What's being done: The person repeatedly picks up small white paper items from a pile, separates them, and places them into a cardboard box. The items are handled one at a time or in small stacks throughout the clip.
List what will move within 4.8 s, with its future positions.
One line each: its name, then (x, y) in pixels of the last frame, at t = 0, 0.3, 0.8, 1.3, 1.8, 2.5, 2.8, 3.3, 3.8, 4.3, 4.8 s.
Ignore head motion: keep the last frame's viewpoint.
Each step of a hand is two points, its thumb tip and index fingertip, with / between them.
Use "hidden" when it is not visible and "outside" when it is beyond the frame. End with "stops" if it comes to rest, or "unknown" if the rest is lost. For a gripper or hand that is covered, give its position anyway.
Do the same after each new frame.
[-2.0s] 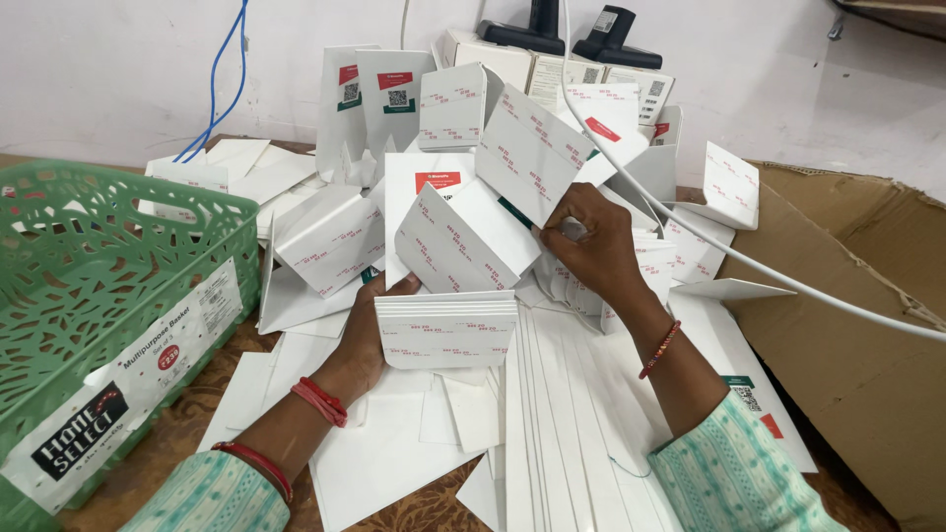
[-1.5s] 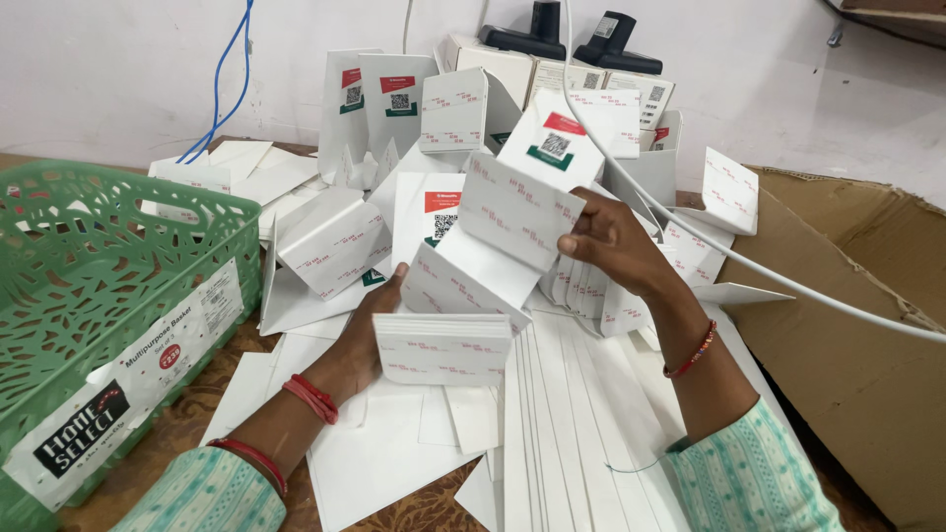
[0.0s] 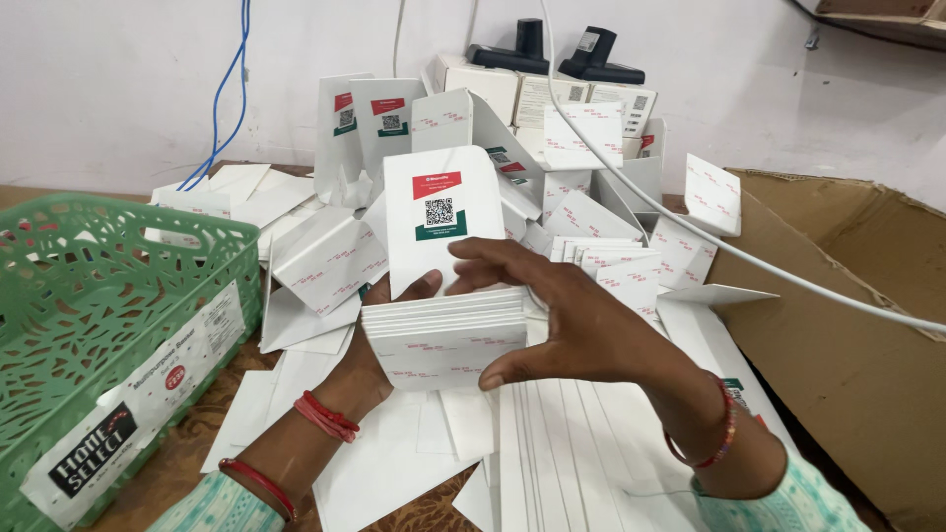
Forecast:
stack of white QR card stands: (446, 288) (559, 278) outside outside outside hidden hidden hidden hidden hidden hidden
white folded QR card stand: (712, 347) (712, 347) (712, 347) (712, 347) (712, 347) (712, 347) (712, 347) (742, 354) (606, 208) (404, 260) (388, 269)
left hand: (434, 278)/(446, 266) (533, 252)/(536, 250) outside outside outside (688, 380)/(697, 319) (678, 386)/(682, 329) (623, 304)/(617, 252) (464, 256)/(490, 258) (368, 278)/(393, 270) (370, 292)/(384, 281)
right hand: (482, 395)/(455, 268) (603, 339)/(597, 285) outside outside outside/(935, 360) (901, 367)/(884, 347) (876, 203)/(866, 194) (697, 253)/(696, 277) (589, 267)/(606, 193) (486, 319)/(442, 275) (482, 274)/(482, 184)

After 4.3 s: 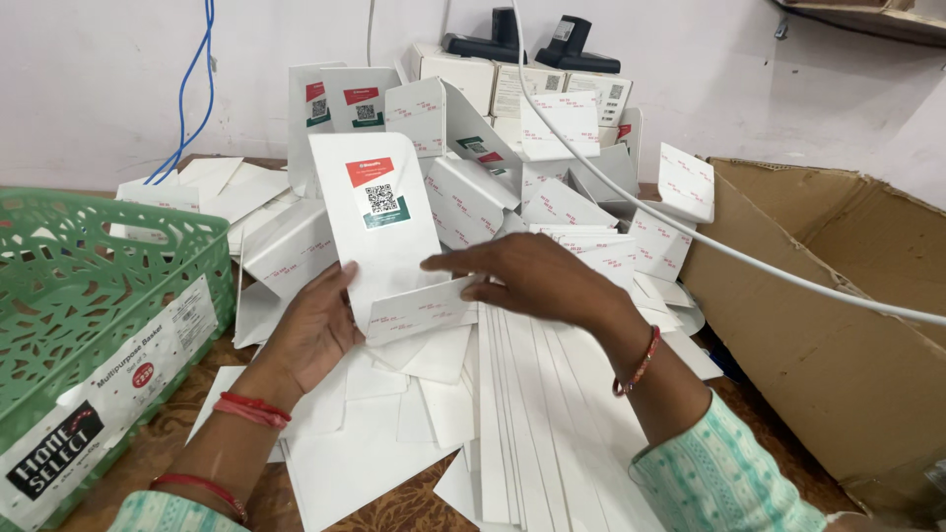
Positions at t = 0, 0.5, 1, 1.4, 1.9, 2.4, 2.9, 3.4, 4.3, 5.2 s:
white folded QR card stand: (387, 244) (373, 255) (375, 254) (383, 258) (385, 257) (385, 257) (381, 257) (378, 256) (372, 272) (381, 274)
white folded QR card stand: (464, 204) (454, 206) (464, 213) (471, 230) (495, 243) (521, 230) (546, 218) (655, 154) (376, 259) hidden
white folded QR card stand: (420, 115) (420, 115) (420, 115) (420, 115) (420, 115) (420, 115) (420, 115) (420, 115) (420, 115) (444, 203)
left hand: (353, 265)/(378, 257) (356, 280)/(369, 269) (356, 281)/(370, 269) (360, 284)/(376, 277) (361, 286)/(376, 273) (361, 283)/(377, 272) (360, 284)/(376, 272) (358, 282)/(375, 272) (351, 274)/(363, 265) (365, 286)/(373, 273)
right hand: (471, 304)/(427, 261) (468, 261)/(467, 170) (483, 248)/(486, 190) (477, 248)/(472, 175) (481, 219)/(503, 204) (523, 211)/(537, 190) (554, 200)/(563, 175) (724, 150)/(753, 139) (460, 295)/(430, 275) (418, 189)/(402, 143)

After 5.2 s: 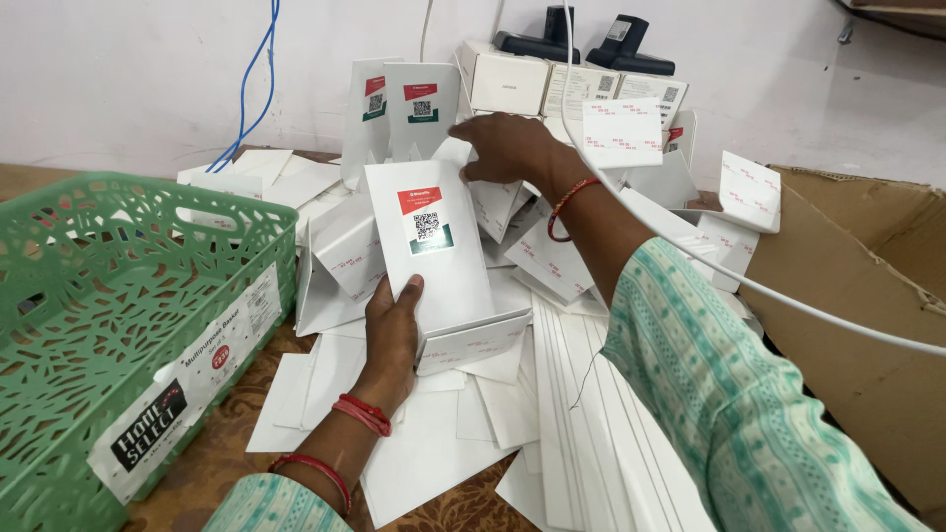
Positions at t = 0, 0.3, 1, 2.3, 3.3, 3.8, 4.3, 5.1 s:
white folded QR card stand: (439, 269) (440, 267) (441, 270) (465, 319) (460, 303) (410, 288) (428, 305) (422, 281)
white folded QR card stand: (622, 132) (622, 132) (609, 89) (459, 300) (454, 289) (396, 266) hidden hidden
white folded QR card stand: (495, 199) (507, 193) (507, 193) (506, 203) (542, 64) (459, 264) (413, 245) (417, 266)
left hand: (418, 280)/(423, 268) (419, 277)/(427, 264) (417, 279)/(425, 269) (451, 293)/(445, 277) (442, 281)/(437, 266) (379, 261)/(385, 249) (357, 262)/(373, 255) (393, 262)/(403, 254)
right hand: (469, 184)/(454, 137) (520, 119)/(525, 103) (632, 97)/(626, 91) (538, 239)/(472, 173) (557, 148)/outside (478, 300)/(485, 267) (490, 282)/(475, 262) (474, 377)/(473, 351)

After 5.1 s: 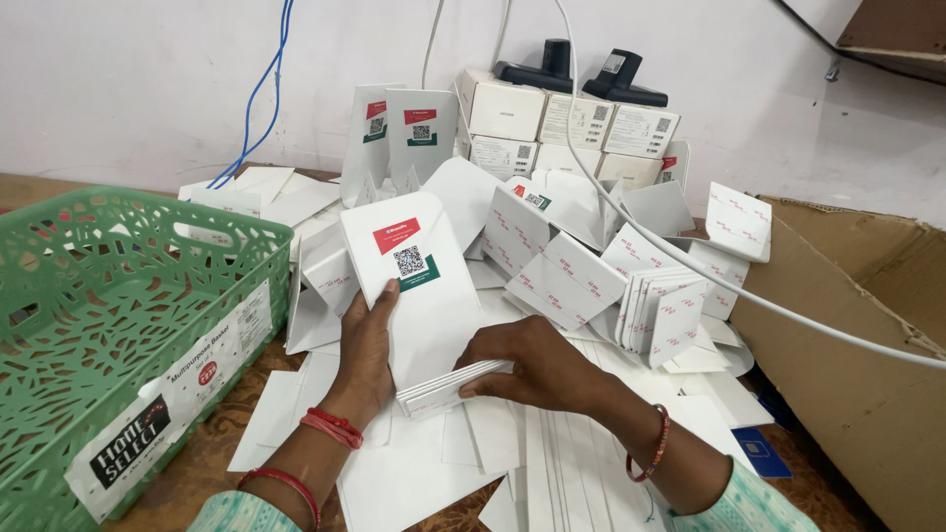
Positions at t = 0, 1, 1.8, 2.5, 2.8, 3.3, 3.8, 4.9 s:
white folded QR card stand: (421, 303) (447, 290) (447, 292) (452, 311) (456, 342) (458, 335) (450, 293) (450, 292)
white folded QR card stand: (417, 288) (442, 275) (442, 273) (434, 273) hidden hidden hidden hidden
white folded QR card stand: (514, 229) (524, 240) (527, 214) (496, 190) (432, 266) (442, 249) (449, 275) (453, 277)
left hand: (394, 283)/(404, 276) (439, 308)/(444, 304) (439, 309)/(443, 308) (415, 298)/(432, 304) (413, 300)/(432, 306) (406, 299)/(429, 306) (396, 297)/(419, 302) (437, 312)/(441, 303)
right hand: (469, 399)/(468, 373) (550, 266)/(567, 254) (593, 204)/(586, 197) (447, 233)/(425, 213) (490, 264)/(477, 232) (504, 295)/(496, 284) (477, 351)/(476, 354) (466, 402)/(455, 356)

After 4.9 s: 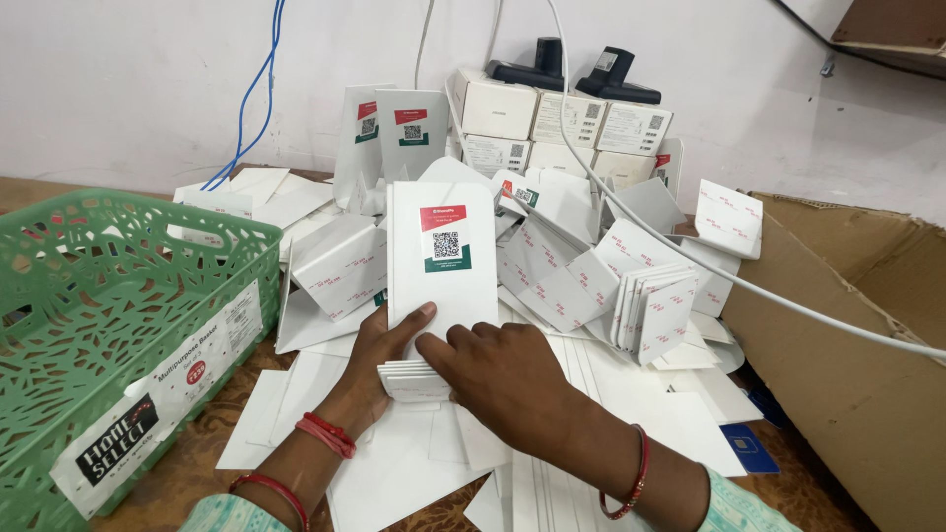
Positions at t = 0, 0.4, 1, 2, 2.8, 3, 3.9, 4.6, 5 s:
white folded QR card stand: (440, 288) (532, 238) outside outside outside outside hidden hidden hidden
white folded QR card stand: (442, 273) (532, 223) hidden hidden hidden hidden hidden hidden hidden
white folded QR card stand: (562, 278) (562, 278) (562, 278) (562, 278) (562, 278) (562, 278) (560, 272) (562, 224) (572, 204)
left hand: (428, 308)/(433, 300) (511, 271)/(516, 256) outside outside outside outside (551, 311)/(544, 269) (490, 273)/(506, 272) (495, 269)/(516, 272)
right hand: (456, 397)/(444, 351) (568, 347)/(580, 315) outside (934, 401)/(901, 367) (918, 389)/(910, 390) (915, 398)/(911, 402) (596, 322)/(577, 247) (592, 238)/(602, 230) (599, 221)/(616, 215)

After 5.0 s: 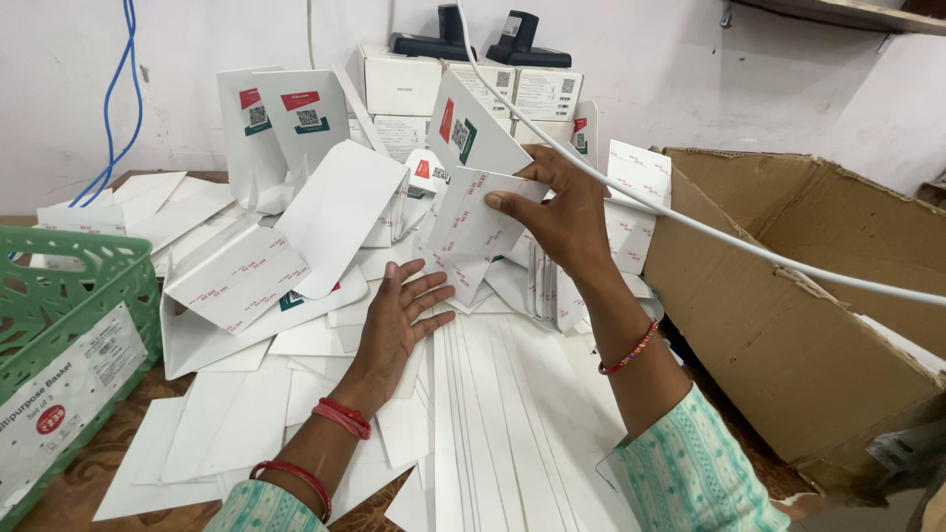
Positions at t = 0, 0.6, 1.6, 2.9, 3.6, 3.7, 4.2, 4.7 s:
white folded QR card stand: (477, 185) (465, 205) (479, 213) (478, 210) (469, 199) (467, 210) (463, 203) (464, 199)
white folded QR card stand: (639, 177) (637, 175) (638, 173) (597, 209) (618, 228) (620, 228) (591, 216) (611, 102)
left hand: (391, 262)/(425, 262) (447, 225)/(459, 224) (466, 231)/(474, 232) (466, 235)/(476, 236) (448, 224)/(461, 222) stops
right hand: (493, 201)/(511, 193) (655, 146)/(678, 132) (613, 196)/(638, 179) (625, 195)/(637, 172) (663, 249)/(657, 214) (667, 249)/(661, 221) (625, 246)/(616, 233) (651, 127)/(658, 126)

